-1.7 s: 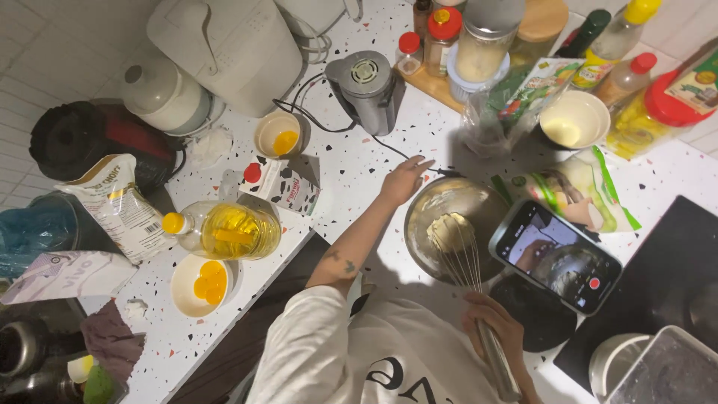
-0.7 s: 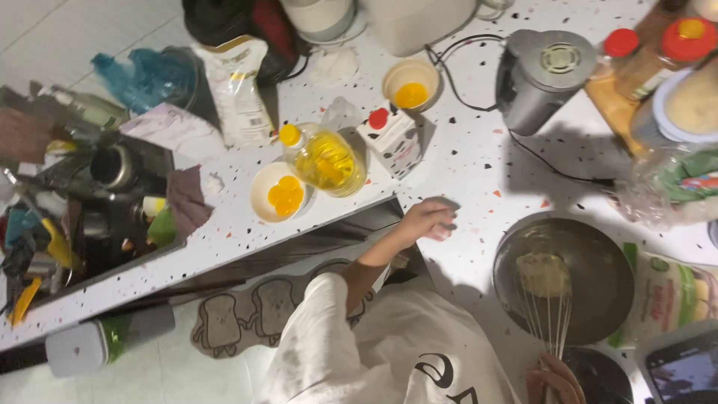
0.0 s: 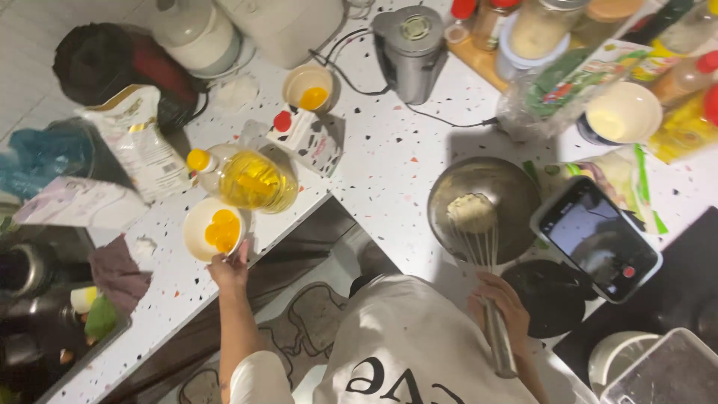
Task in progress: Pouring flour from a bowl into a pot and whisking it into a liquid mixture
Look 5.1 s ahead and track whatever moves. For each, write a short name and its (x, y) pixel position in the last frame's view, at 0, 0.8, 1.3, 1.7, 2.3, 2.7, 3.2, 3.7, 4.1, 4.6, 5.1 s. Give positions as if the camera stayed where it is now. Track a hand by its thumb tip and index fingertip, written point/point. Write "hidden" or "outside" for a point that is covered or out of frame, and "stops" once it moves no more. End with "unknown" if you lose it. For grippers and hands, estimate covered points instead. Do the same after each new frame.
white ceramic bowl: (214, 230) (233, 247) (278, 274) (328, 265) (441, 186) (486, 183) (505, 180) (437, 156) (394, 171) stops
metal balloon whisk: (487, 281) (469, 280) (476, 280) (476, 280) (481, 288) (488, 291) (488, 290) (502, 294) (519, 300) (508, 290) (512, 300)
left hand: (225, 251)/(212, 257) (247, 269)/(235, 262) (272, 299)/(265, 277) (314, 286)/(311, 259) (402, 213)/(399, 165) (444, 194)/(460, 143) (457, 193)/(488, 149) (412, 184)/(396, 146) (383, 197)/(365, 174) (392, 187)/(385, 196) (448, 233)/(445, 193)
right hand: (469, 300)/(475, 291) (457, 299)/(456, 280) (661, 346)/(644, 307) (638, 339)/(628, 316) (460, 289)/(469, 274) (466, 285)/(474, 278) (466, 288)/(473, 279) (480, 287)/(483, 281) (501, 287)/(502, 283) (489, 281)/(495, 276) (498, 287)/(501, 285)

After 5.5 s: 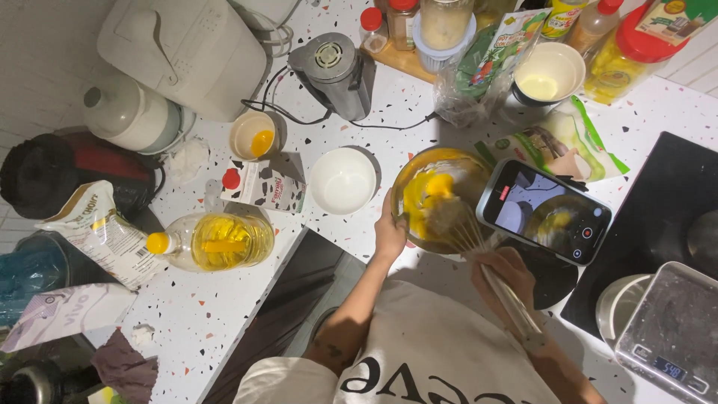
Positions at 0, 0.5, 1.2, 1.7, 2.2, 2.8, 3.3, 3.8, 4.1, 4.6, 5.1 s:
metal balloon whisk: (485, 267) (462, 253) (466, 254) (497, 256) (480, 245) (494, 249) (457, 253) (484, 254) (487, 263) (468, 253) (467, 256)
left hand: (402, 222)/(391, 187) (410, 219)/(398, 183) (406, 221)/(396, 189) (403, 220)/(393, 184) (404, 217)/(395, 183) (403, 216)/(393, 184) (410, 218)/(400, 184) (418, 223)/(394, 205) (402, 176)/(401, 157) (401, 180)/(408, 163) (411, 178)/(421, 164)
right hand: (467, 262)/(468, 259) (453, 262)/(450, 260) (458, 249)/(458, 243) (479, 250)/(480, 244) (471, 238)/(475, 240) (480, 257)/(494, 248) (443, 251)/(446, 247) (465, 234)/(461, 243) (465, 239)/(462, 253) (467, 228)/(470, 252) (459, 237)/(453, 251)

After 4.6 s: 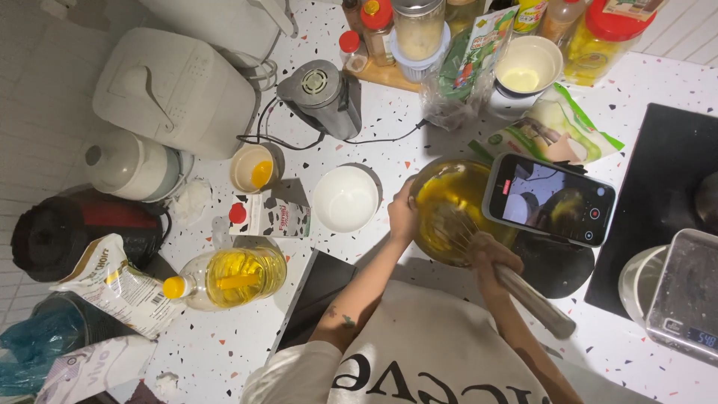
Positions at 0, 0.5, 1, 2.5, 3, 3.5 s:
metal balloon whisk: (497, 267) (497, 269) (475, 244) (527, 245) (495, 231) (496, 265)
steel mixing bowl: (462, 212) (465, 214) (471, 217) (470, 208) (469, 213) (477, 213)
right hand: (490, 241)/(496, 263) (484, 251)/(479, 264) (466, 247)/(457, 250) (516, 231)/(522, 233) (484, 212)/(486, 226) (462, 240)/(477, 257)

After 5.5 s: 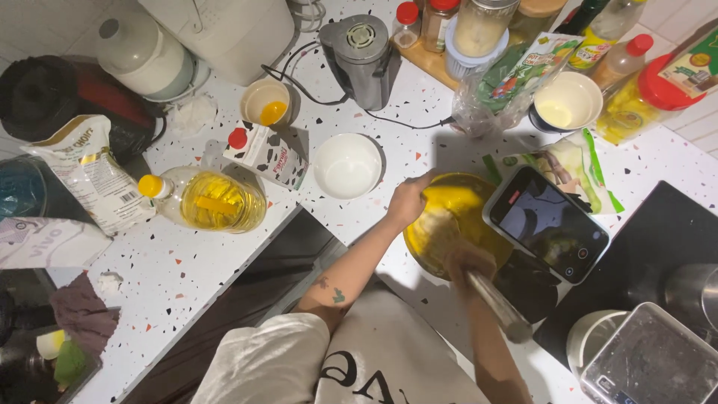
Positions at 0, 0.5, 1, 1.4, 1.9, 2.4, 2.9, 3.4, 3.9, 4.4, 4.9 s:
metal balloon whisk: (471, 275) (491, 270) (471, 253) (456, 251) (445, 275) (468, 283) (418, 285) (424, 288) (416, 289) (427, 224) (409, 292)
steel mixing bowl: (458, 227) (461, 222) (463, 228) (462, 226) (450, 219) (451, 217) (454, 225) (455, 225) (451, 226) (418, 241) (421, 241)
left hand: (418, 193)/(436, 170) (424, 188)/(438, 172) (427, 192)/(440, 174) (426, 193)/(439, 177) (417, 190)/(425, 178) (415, 185)/(426, 171) (422, 188)/(437, 173) (416, 188)/(443, 167) (414, 194)/(428, 177) (372, 224)/(380, 198) (507, 246)/(516, 191)
right hand: (452, 258)/(454, 269) (471, 258)/(474, 259) (494, 224)/(500, 233) (481, 261)/(474, 273) (458, 248)/(466, 270) (442, 262)/(451, 276) (425, 283)/(423, 280) (581, 316)/(579, 264) (416, 278)/(415, 265) (414, 209)/(412, 233) (396, 272)/(400, 290)

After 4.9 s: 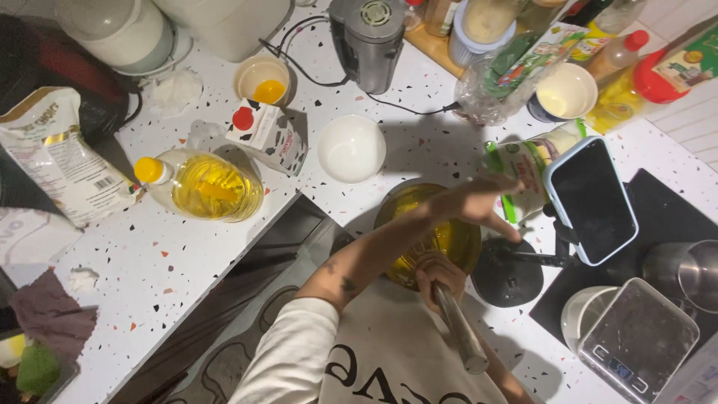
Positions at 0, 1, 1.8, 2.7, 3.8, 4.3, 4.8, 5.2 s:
metal balloon whisk: (438, 287) (446, 301) (460, 305) (462, 306) (501, 274) (489, 265) (498, 294) (532, 305)
steel mixing bowl: (427, 236) (427, 236) (427, 236) (427, 236) (444, 239) (446, 245) (452, 249) (451, 255)
smartphone on a black stand: (591, 201) (574, 200) (573, 208) (554, 224) (601, 214) stops
left hand: (522, 239)/(528, 185) (571, 249)/(598, 232) (519, 245)/(509, 221) (562, 223)/(566, 224) (392, 224)/(400, 201) (406, 210)/(420, 196) (409, 216)/(429, 198) (414, 217)/(429, 202)
right hand: (421, 267)/(422, 284) (421, 284)/(429, 294) (428, 292)/(433, 297) (443, 285)/(437, 286) (484, 247)/(473, 266) (486, 234)/(483, 244) (486, 276)/(497, 273) (515, 282)/(517, 295)

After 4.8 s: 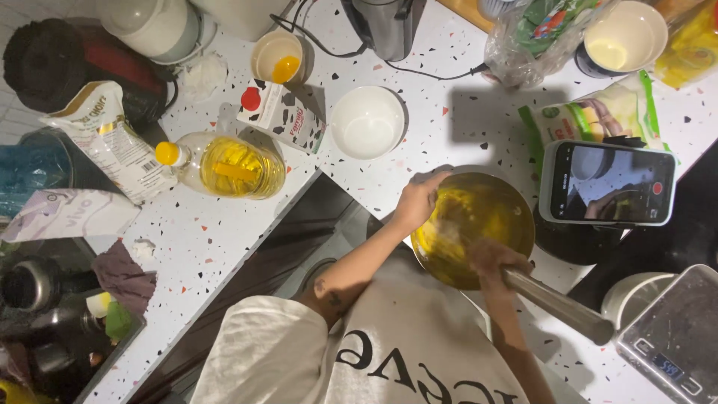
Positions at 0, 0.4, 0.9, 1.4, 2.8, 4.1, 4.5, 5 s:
metal balloon whisk: (510, 277) (548, 289) (572, 265) (562, 293) (557, 272) (594, 267) (594, 269) (562, 258)
steel mixing bowl: (472, 230) (471, 236) (477, 242) (481, 240) (478, 240) (481, 244) (478, 241) (476, 237)
left hand: (424, 197)/(444, 177) (429, 198)/(444, 182) (433, 202)/(448, 186) (439, 203)/(453, 185) (437, 204)/(451, 185) (443, 205)/(461, 187) (439, 205)/(456, 188) (440, 199)/(456, 183)
right hand: (500, 258)/(514, 254) (534, 264)/(534, 278) (548, 236)/(544, 270) (535, 258)/(541, 289) (543, 245)/(543, 271) (565, 242)/(575, 272) (571, 239)/(578, 273) (544, 232)/(541, 263)

